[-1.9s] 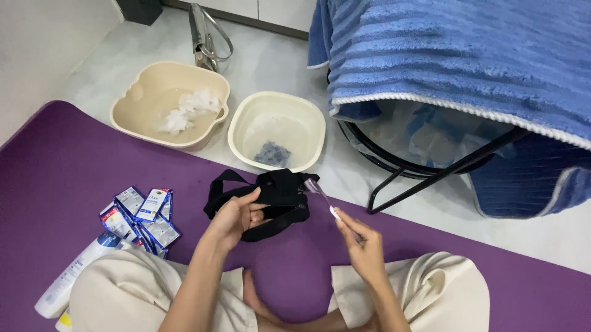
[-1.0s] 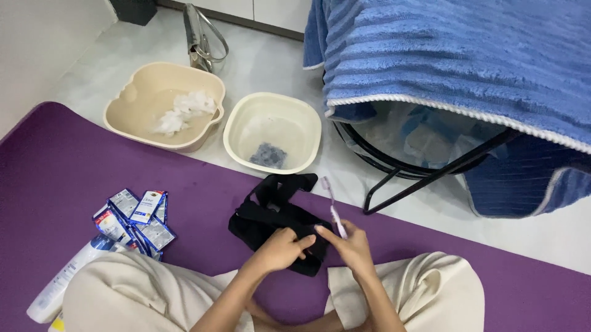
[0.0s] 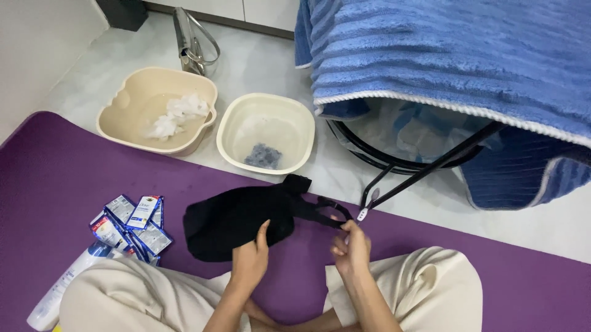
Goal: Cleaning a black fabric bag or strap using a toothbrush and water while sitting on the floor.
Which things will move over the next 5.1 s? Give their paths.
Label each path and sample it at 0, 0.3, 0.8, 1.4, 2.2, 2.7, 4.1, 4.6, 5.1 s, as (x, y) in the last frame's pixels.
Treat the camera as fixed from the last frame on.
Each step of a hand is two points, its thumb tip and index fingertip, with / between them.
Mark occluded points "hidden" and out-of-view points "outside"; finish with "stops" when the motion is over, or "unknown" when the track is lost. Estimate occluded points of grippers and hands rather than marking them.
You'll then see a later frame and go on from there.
black fabric waist bag: (238, 219) (222, 215) (185, 208) (234, 224) (229, 231) (224, 237) (225, 235) stops
purple and white toothbrush: (363, 213) (351, 210) (317, 195) (355, 209) (345, 203) (287, 159) (299, 151) (308, 204) (302, 221)
left hand: (265, 228)/(267, 222) (256, 232)/(256, 219) (195, 209)/(217, 228) (284, 236)/(280, 262) (283, 221)/(277, 201) (274, 220)/(267, 203) (274, 207)/(270, 208) (273, 205)/(270, 205) (269, 203)/(267, 206)
right hand: (346, 227)/(342, 224) (342, 217)/(335, 217) (315, 198)/(303, 198) (339, 206)/(339, 216) (345, 218)/(340, 208) (290, 166)/(290, 158) (313, 172)/(310, 155) (313, 224)/(310, 206) (312, 242)/(306, 219)

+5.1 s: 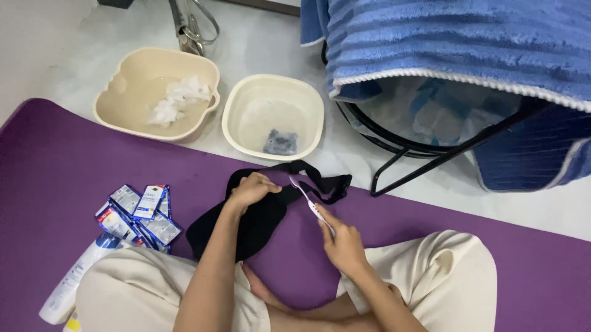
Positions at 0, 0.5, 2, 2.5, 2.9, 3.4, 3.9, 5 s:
purple and white toothbrush: (313, 207) (311, 212) (302, 224) (303, 224) (301, 227) (293, 222) (296, 221) (312, 224)
left hand: (278, 189)/(275, 192) (277, 189)/(276, 193) (272, 193)/(276, 196) (272, 191)/(276, 195) (274, 195)/(276, 197) (280, 169)/(290, 186) (279, 166)/(288, 196) (289, 192)/(288, 200)
right hand: (325, 227)/(317, 205) (325, 235)/(319, 214) (312, 248)/(310, 225) (312, 260)/(310, 227) (308, 252)/(307, 229) (304, 249)/(300, 225) (304, 247)/(304, 223) (316, 251)/(317, 227)

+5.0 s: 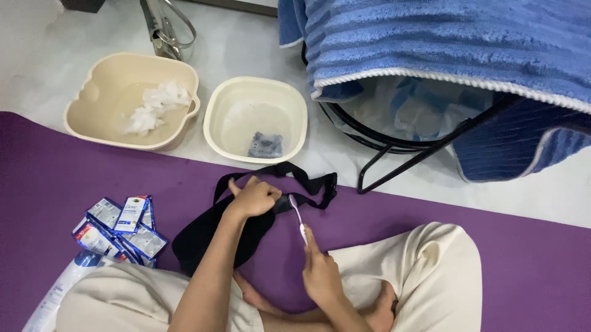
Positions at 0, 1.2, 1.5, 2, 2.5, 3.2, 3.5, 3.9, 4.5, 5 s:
purple and white toothbrush: (302, 226) (303, 222) (300, 223) (300, 227) (300, 222) (287, 236) (307, 223) (304, 229) (300, 233) (294, 238)
right hand: (307, 253)/(307, 229) (312, 245)/(311, 223) (310, 248)/(307, 223) (308, 253)/(304, 229) (304, 247)/(306, 225) (293, 262)/(292, 239) (310, 241)/(309, 223) (308, 252)/(306, 232) (302, 253)/(304, 237) (302, 260)/(299, 243)

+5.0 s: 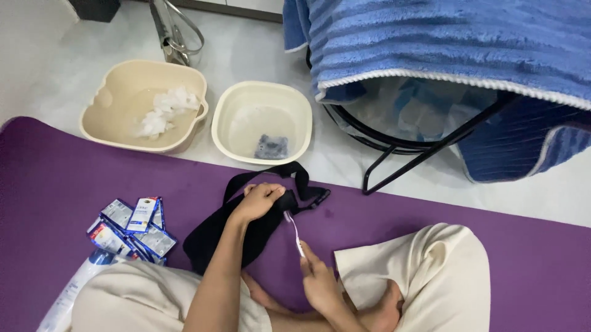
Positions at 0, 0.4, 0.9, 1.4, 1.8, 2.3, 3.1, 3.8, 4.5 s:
purple and white toothbrush: (297, 240) (303, 228) (285, 227) (306, 220) (297, 222) (295, 224) (286, 230) (290, 233) (311, 228)
left hand: (281, 189)/(277, 203) (278, 195)/(272, 200) (267, 206)/(277, 202) (267, 206)/(277, 202) (265, 206)/(277, 200) (264, 207)/(276, 200) (263, 204)/(275, 198) (263, 202)/(274, 198) (269, 203)/(275, 200)
right hand: (305, 261)/(302, 245) (312, 253)/(309, 229) (297, 252)/(290, 226) (314, 243)/(312, 222) (305, 247)/(303, 224) (304, 248)/(301, 225) (297, 255)/(293, 230) (305, 260)/(297, 232) (324, 250)/(320, 232)

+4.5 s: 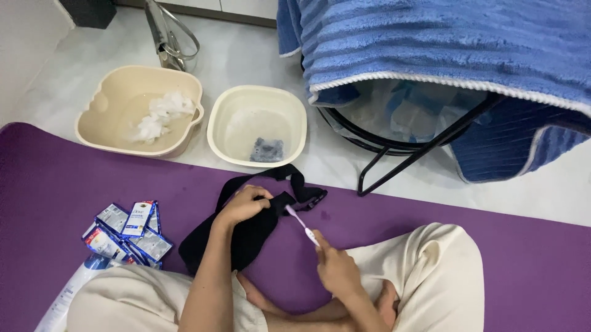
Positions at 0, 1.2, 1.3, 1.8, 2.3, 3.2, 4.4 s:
black fabric waist bag: (229, 234) (221, 243) stops
purple and white toothbrush: (307, 231) (331, 182) (332, 178) (351, 173) (302, 211) (325, 212) (336, 168)
left hand: (266, 206)/(271, 202) (276, 205)/(274, 211) (279, 210)/(276, 216) (283, 214)/(275, 213) (274, 207)/(266, 206) (266, 206)/(260, 205) (272, 205)/(265, 204)
right hand: (320, 252)/(316, 234) (324, 198)/(341, 189) (326, 197)/(334, 190) (338, 192)/(345, 178) (316, 224)/(310, 208) (339, 238)/(333, 233) (328, 188)/(331, 173)

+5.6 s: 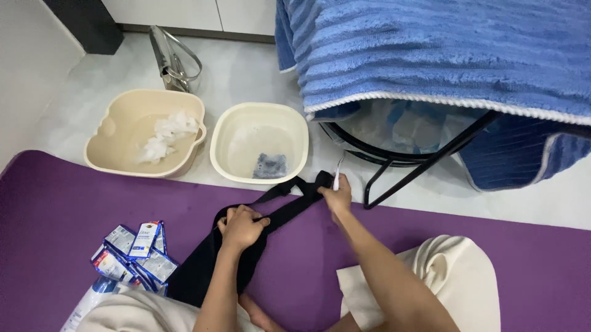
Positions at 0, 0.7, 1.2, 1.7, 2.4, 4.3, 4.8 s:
purple and white toothbrush: (337, 175) (327, 196) (346, 188) (343, 189) (332, 193) (338, 171) (328, 170)
right hand: (319, 188)/(328, 178) (326, 204)/(323, 207) (351, 199)/(348, 197) (350, 203)/(349, 196) (338, 199)/(337, 196) (324, 190)/(333, 175) (317, 188)/(325, 181)

